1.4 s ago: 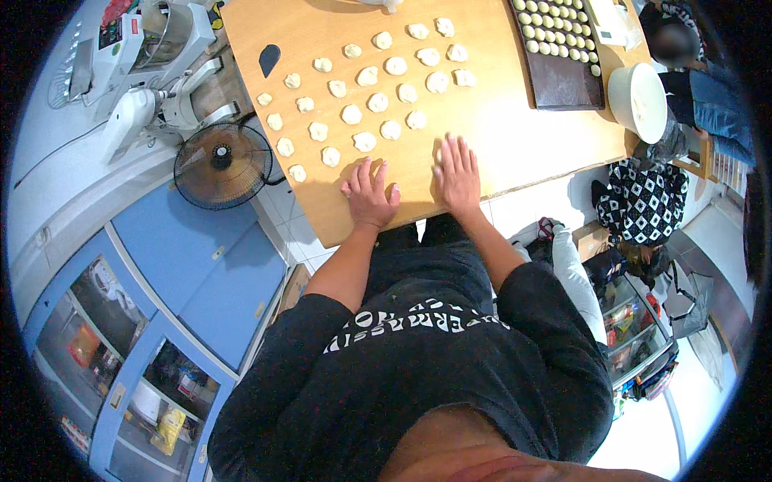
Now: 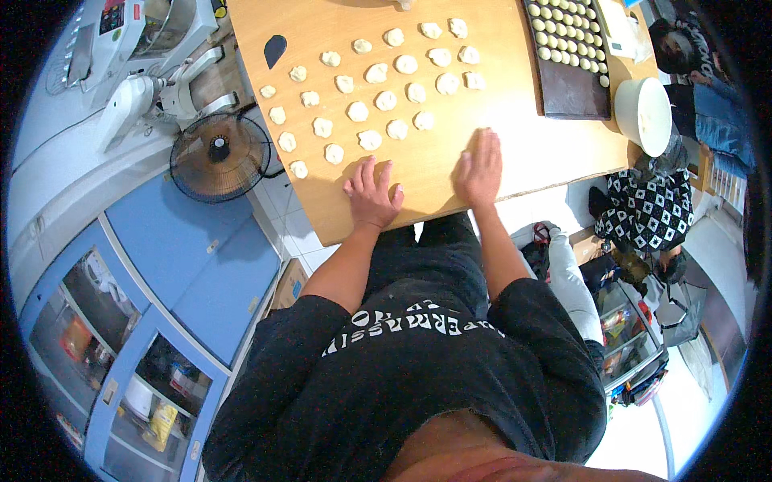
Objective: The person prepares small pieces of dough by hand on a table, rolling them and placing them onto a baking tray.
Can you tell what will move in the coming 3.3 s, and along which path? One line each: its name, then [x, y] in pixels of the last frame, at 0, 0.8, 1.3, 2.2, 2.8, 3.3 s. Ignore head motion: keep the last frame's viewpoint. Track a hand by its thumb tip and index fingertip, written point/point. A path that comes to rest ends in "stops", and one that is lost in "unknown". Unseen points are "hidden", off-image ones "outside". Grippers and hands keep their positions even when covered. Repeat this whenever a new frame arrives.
right hand: [463, 147]/[481, 125] [468, 158]/[488, 135] [482, 121]/[506, 105] [447, 151]/[470, 129] [482, 137]/[512, 125] [462, 128]/[489, 108]

